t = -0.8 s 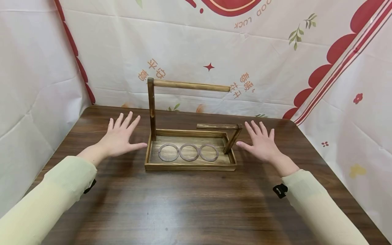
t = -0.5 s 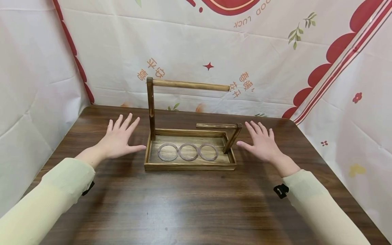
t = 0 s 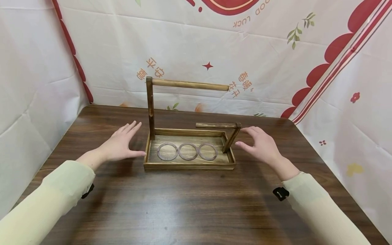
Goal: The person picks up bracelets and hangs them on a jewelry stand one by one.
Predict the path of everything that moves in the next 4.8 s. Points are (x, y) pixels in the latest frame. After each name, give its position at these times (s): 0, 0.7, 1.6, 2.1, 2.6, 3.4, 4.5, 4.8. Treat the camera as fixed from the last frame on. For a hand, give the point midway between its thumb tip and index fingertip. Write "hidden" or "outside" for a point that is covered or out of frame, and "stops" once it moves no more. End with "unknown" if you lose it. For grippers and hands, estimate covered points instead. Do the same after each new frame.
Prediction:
left hand: (150, 137) (153, 149) (155, 153) (154, 152) unknown
right hand: (245, 137) (232, 145) (216, 148) (212, 149) (209, 149) (209, 149) (211, 147) (212, 146)

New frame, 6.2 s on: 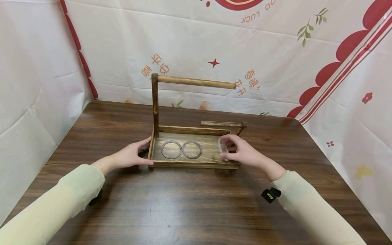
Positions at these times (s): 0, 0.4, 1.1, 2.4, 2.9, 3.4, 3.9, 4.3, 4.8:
pale purple bangle: (223, 148) (227, 148) (231, 146) (238, 131) (239, 122) (240, 114) (241, 108) (240, 102) (240, 96)
right hand: (226, 146) (229, 146) (234, 144) (242, 127) (245, 118) (246, 110) (247, 104) (245, 98) (245, 90)

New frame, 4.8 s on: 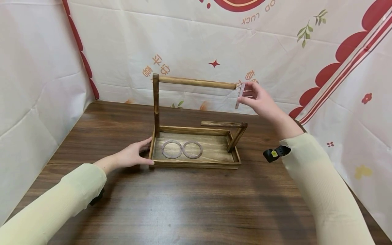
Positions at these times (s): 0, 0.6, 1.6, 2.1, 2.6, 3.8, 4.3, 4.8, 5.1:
pale purple bangle: (240, 96) (238, 90) (235, 82) (228, 80) (220, 79) (206, 79) (200, 80) (195, 81) (193, 83)
right hand: (245, 91) (243, 85) (241, 76) (233, 75) (225, 74) (211, 75) (205, 76) (201, 79) (198, 81)

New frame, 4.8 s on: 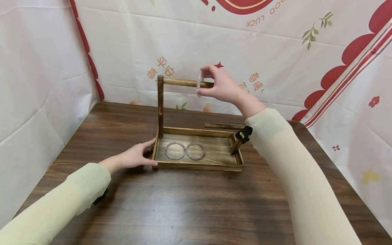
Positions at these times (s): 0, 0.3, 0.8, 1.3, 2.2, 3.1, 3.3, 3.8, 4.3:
pale purple bangle: (200, 83) (197, 84) (195, 87) (193, 89) (190, 90) stops
right hand: (205, 80) (203, 82) (199, 86) (197, 89) (195, 90) (193, 91) (195, 99) (194, 114) (192, 130)

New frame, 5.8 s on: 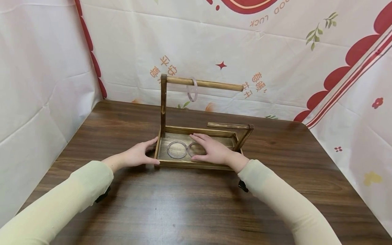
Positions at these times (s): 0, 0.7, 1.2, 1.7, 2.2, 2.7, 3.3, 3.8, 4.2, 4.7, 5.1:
pale purple bangle: (197, 150) (197, 150) (197, 150) (196, 150) (194, 149) (189, 148) (186, 145) (185, 141) (185, 137) (188, 133) (193, 128)
right hand: (196, 146) (197, 148) (197, 149) (197, 150) (196, 148) (193, 146) (190, 144) (189, 141) (191, 137) (193, 132) (197, 126)

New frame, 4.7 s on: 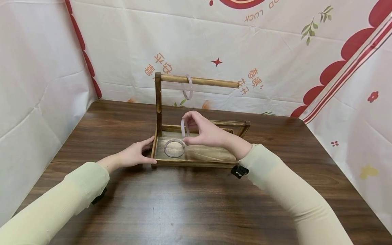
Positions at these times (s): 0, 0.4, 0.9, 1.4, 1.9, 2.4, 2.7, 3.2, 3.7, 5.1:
pale purple bangle: (184, 131) (188, 127) (199, 118) (208, 113) (218, 110) (228, 108) (234, 106) (240, 103) (243, 100) (240, 88)
right hand: (189, 131) (192, 125) (203, 115) (212, 108) (223, 106) (233, 103) (238, 101) (245, 98) (249, 95) (245, 82)

